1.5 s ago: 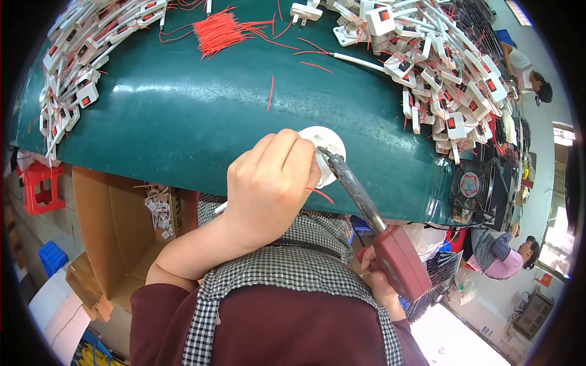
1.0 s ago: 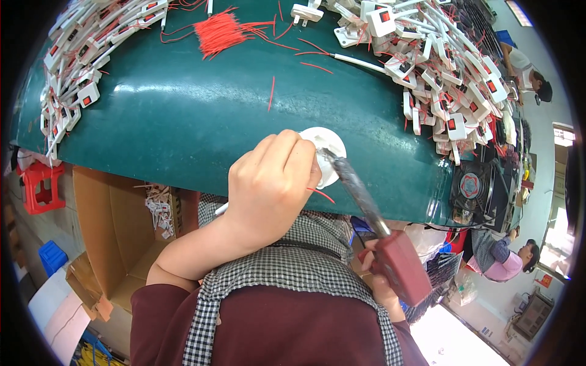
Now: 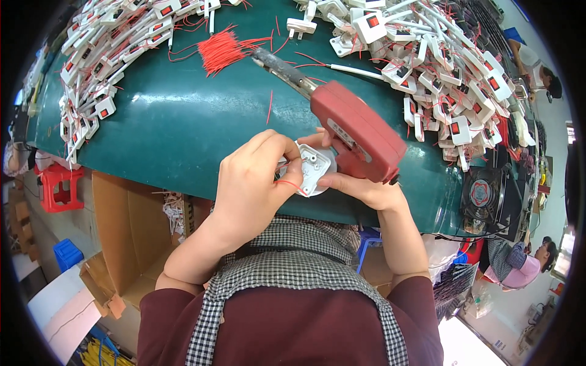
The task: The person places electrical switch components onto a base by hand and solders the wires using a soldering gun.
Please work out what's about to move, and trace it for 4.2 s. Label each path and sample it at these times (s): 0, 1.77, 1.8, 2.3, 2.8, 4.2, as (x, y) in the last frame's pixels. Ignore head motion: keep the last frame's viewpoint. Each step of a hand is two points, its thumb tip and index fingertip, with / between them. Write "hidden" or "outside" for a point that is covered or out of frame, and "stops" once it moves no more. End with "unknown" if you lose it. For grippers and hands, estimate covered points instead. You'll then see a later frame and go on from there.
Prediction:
red soldering gun: (343, 119) (420, 258) (420, 257) (422, 248) (428, 243) (446, 232)
left hand: (294, 165)/(287, 158) (296, 178)/(294, 174) (296, 178)/(294, 174) (296, 179)/(296, 176) stops
right hand: (318, 187)/(330, 100) (409, 291)/(397, 249) (409, 292)/(396, 249) (409, 288)/(401, 236) (409, 287)/(417, 227) (437, 280)/(439, 218)

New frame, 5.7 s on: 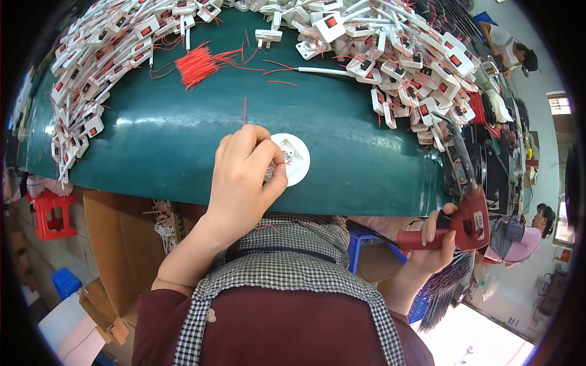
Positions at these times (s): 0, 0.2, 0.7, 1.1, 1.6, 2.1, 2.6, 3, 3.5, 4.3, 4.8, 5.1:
red soldering gun: (469, 210) (471, 202) (335, 5) (372, 25) (454, 237) (459, 221) (458, 230) (445, 192) (390, 143) (359, 173) (387, 187) (406, 213)
white plastic plug base: (286, 157) (284, 156) (187, 165) hidden hidden hidden hidden hidden hidden hidden hidden hidden
white plastic plug base: (268, 36) (268, 36) (268, 36) (268, 36) (273, 34) (282, 154) (288, 166) (280, 157) stops
white switch housing with stem and red wires: hidden hidden hidden hidden (415, 224) (422, 206) (419, 216) (392, 196) (271, 197) (250, 211) (226, 163) (265, 163)
left hand: (275, 167)/(272, 161) (279, 169)/(275, 158) (196, 187)/(167, 156) (127, 173)/(117, 150) (274, 44)/(270, 38) (259, 160)/(251, 159) (256, 174)/(268, 171) (261, 190)/(272, 188) (282, 214)/(287, 157) (280, 211)/(267, 200) (243, 157)/(240, 150) (272, 156)/(269, 151)
right hand: (452, 235)/(454, 203) (455, 236)/(460, 190) (315, 33)/outside (361, 58)/(396, 4) (414, 233)/(456, 225) (420, 217)/(443, 202) (419, 227)/(444, 207) (392, 208)/(413, 178) (335, 199)/(357, 127) (288, 213)/(376, 126) (334, 239)/(363, 151) (390, 268)/(384, 202)

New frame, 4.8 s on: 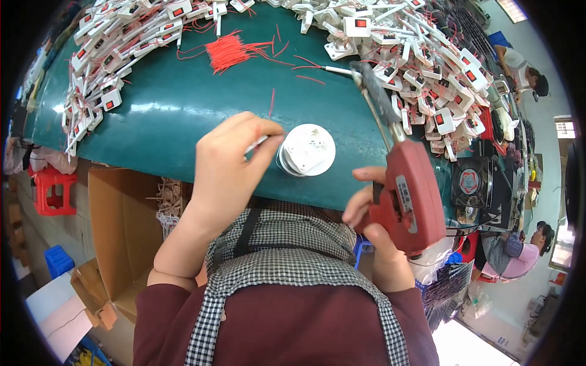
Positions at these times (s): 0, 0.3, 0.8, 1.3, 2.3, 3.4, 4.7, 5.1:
red soldering gun: (407, 181) (420, 210) (397, 241) (395, 243) (390, 252) (350, 114) (413, 248) (411, 240)
white switch housing with stem and red wires: (256, 145) (291, 153) hidden hidden hidden hidden hidden hidden
left hand: (273, 141)/(272, 134) (299, 145)/(297, 140) (298, 152)/(299, 147) (298, 151)/(299, 148) (298, 152)/(300, 149) (298, 150)/(295, 144) (301, 163)/(299, 158) (303, 164)/(300, 159)
right hand: (357, 227)/(386, 148) (405, 260)/(399, 201) (370, 270)/(368, 251) (363, 274)/(362, 250) (354, 274)/(375, 235) (320, 167)/(355, 89) (385, 265)/(389, 246) (388, 265)/(391, 243)

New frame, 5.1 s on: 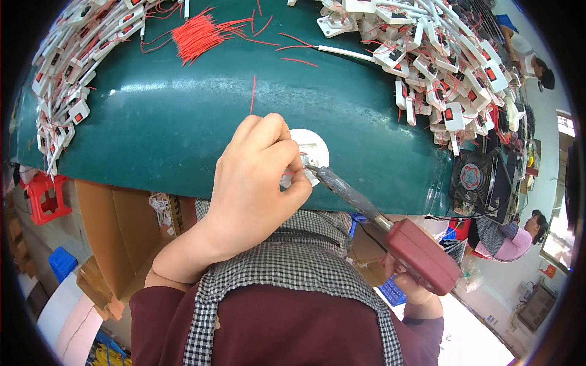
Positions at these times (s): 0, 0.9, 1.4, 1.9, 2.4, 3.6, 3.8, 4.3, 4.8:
red soldering gun: (407, 243) (411, 249) (411, 247) (433, 255) (469, 249) (542, 146) (502, 261) (478, 271) (483, 243)
white plastic plug base: (302, 159) (303, 161) (303, 162) (303, 158) (279, 139) (141, 248) hidden hidden hidden
white switch housing with stem and red wires: hidden hidden hidden hidden (256, 157) (145, 267) hidden hidden hidden
white plastic plug base: hidden hidden hidden hidden hidden hidden hidden (276, 62) (294, 149)
white switch housing with stem and red wires: hidden hidden hidden hidden hidden (517, 126) (485, 220) (451, 230) (449, 212)
left hand: (292, 173)/(288, 171) (292, 175)/(287, 172) (292, 175)/(287, 174) (295, 172)/(289, 169) (266, 151)/(263, 148) (127, 155)/(102, 122) outside (267, 83)/(281, 52) (274, 166)/(307, 141)
right hand: (381, 266)/(386, 245) (390, 281)/(395, 244) (380, 282)/(397, 238) (421, 293)/(414, 238) (460, 251)/(467, 249) (520, 133)/(559, 159) (491, 229)/(518, 262) (457, 241)/(478, 250) (456, 218)/(486, 224)

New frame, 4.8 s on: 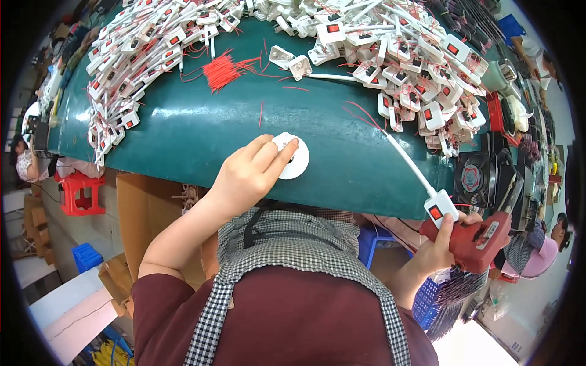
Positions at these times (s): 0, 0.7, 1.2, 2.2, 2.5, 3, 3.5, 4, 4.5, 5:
red soldering gun: (482, 238) (358, 184) (334, 155) (393, 228) (396, 222) (379, 239) (373, 242) (378, 244) (374, 242) (391, 212)
white switch housing with stem and red wires: (440, 209) (291, 193) (273, 195) (272, 164) (270, 166) hidden hidden hidden hidden hidden
left hand: (272, 163)/(294, 142) (284, 209)/(308, 190) (286, 205)/(294, 171) (281, 155)/(278, 150) stops
right hand: (448, 213)/(484, 218) (299, 201)/(310, 175) (290, 194)/(354, 127) (344, 261)/(373, 204) (361, 250)/(365, 219) (349, 273)/(371, 221) (342, 260)/(364, 226) (348, 271)/(372, 232) (340, 270)/(365, 229) (368, 245)/(364, 209)

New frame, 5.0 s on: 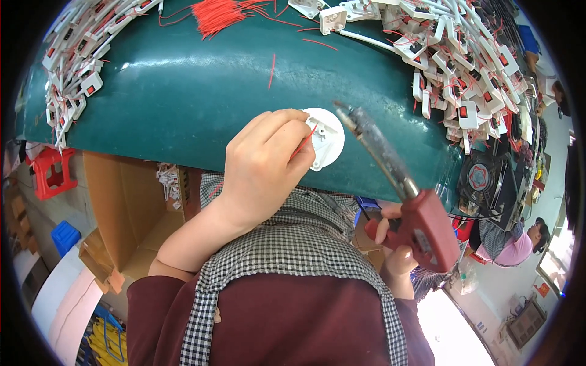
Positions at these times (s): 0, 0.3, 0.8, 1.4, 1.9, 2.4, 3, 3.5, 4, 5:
red soldering gun: (422, 217) (395, 232) (390, 233) (383, 90) (374, 127) (417, 177) (415, 239) (409, 240) stops
left hand: (299, 138)/(300, 132) (301, 138)/(303, 131) (301, 137)/(304, 131) (302, 136)/(303, 129) (311, 142)/(312, 128) (300, 151)/(301, 145) stops
right hand: (403, 256)/(386, 202) (364, 256)/(382, 216) (357, 258)/(381, 218) (337, 157)/(354, 88) (307, 160)/(397, 102) (348, 194)/(398, 143) (394, 271)/(391, 234) (378, 267)/(399, 223) (381, 273)/(401, 225) (375, 277)/(400, 220)

